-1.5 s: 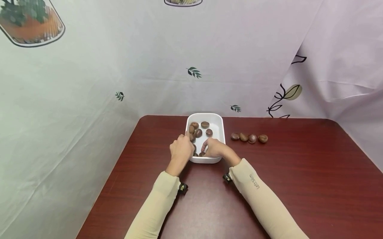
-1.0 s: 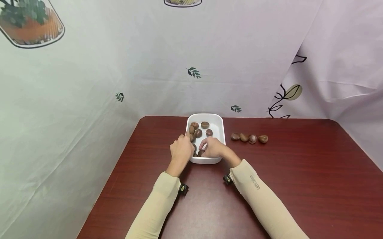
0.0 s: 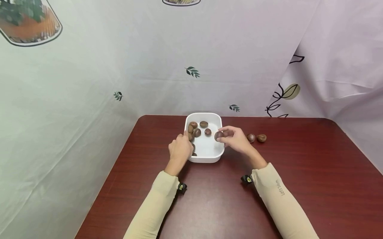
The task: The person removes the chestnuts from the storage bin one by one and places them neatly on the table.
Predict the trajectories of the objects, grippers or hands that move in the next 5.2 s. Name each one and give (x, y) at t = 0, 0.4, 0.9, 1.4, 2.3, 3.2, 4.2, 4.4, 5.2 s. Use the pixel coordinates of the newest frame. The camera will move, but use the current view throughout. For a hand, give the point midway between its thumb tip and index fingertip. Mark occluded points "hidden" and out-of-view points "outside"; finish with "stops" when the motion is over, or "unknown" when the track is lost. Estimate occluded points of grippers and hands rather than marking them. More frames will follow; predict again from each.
brown chestnut: (218, 135) (228, 137) (232, 142) (232, 146) (233, 144) hidden (233, 145) stops
right hand: (216, 136) (226, 136) (230, 143) (232, 144) (235, 143) (211, 136) (190, 147) stops

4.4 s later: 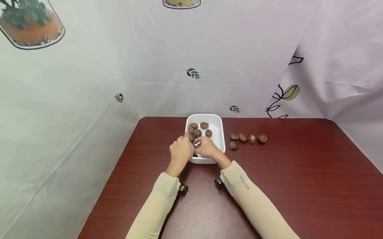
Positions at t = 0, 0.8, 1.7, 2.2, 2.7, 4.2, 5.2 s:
brown chestnut: (195, 147) (195, 147) (197, 145) (200, 142) (211, 138) (241, 142) (243, 146)
right hand: (190, 149) (190, 151) (191, 150) (196, 145) (206, 139) (240, 142) (242, 146)

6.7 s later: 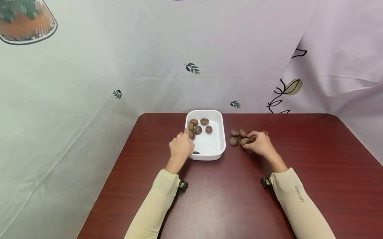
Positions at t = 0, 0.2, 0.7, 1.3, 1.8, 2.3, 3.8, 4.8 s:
right hand: (245, 142) (245, 141) (228, 134) (205, 140) (199, 146) (197, 149) (192, 152) (193, 147)

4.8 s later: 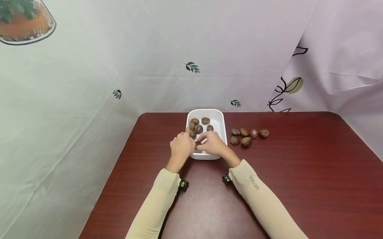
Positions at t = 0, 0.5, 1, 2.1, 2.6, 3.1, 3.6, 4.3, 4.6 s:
brown chestnut: (199, 145) (214, 137) (238, 136) (257, 142) stops
right hand: (194, 146) (213, 138) (239, 136) (259, 141) (257, 143) (256, 141) (226, 134) (209, 129) (207, 128)

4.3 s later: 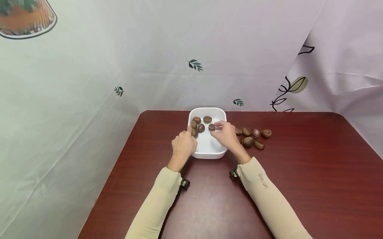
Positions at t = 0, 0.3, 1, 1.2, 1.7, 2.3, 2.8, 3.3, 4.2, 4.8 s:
brown chestnut: (212, 127) (212, 127) (211, 126) (211, 127) (203, 133) (203, 133) (203, 133) (202, 131) (200, 137) (200, 136)
right hand: (211, 128) (209, 127) (206, 126) (206, 127) (202, 132) (200, 134) (199, 136) (198, 132) (195, 141) (195, 142)

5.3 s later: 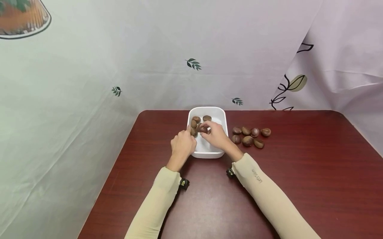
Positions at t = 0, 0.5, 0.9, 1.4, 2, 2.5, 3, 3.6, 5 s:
brown chestnut: (203, 129) (215, 128) (233, 130) (256, 134) (268, 138) (268, 143) (270, 144) (273, 141) (273, 141)
right hand: (198, 131) (210, 128) (229, 130) (253, 136) (267, 138) (269, 144) (269, 140) (236, 133) (193, 134)

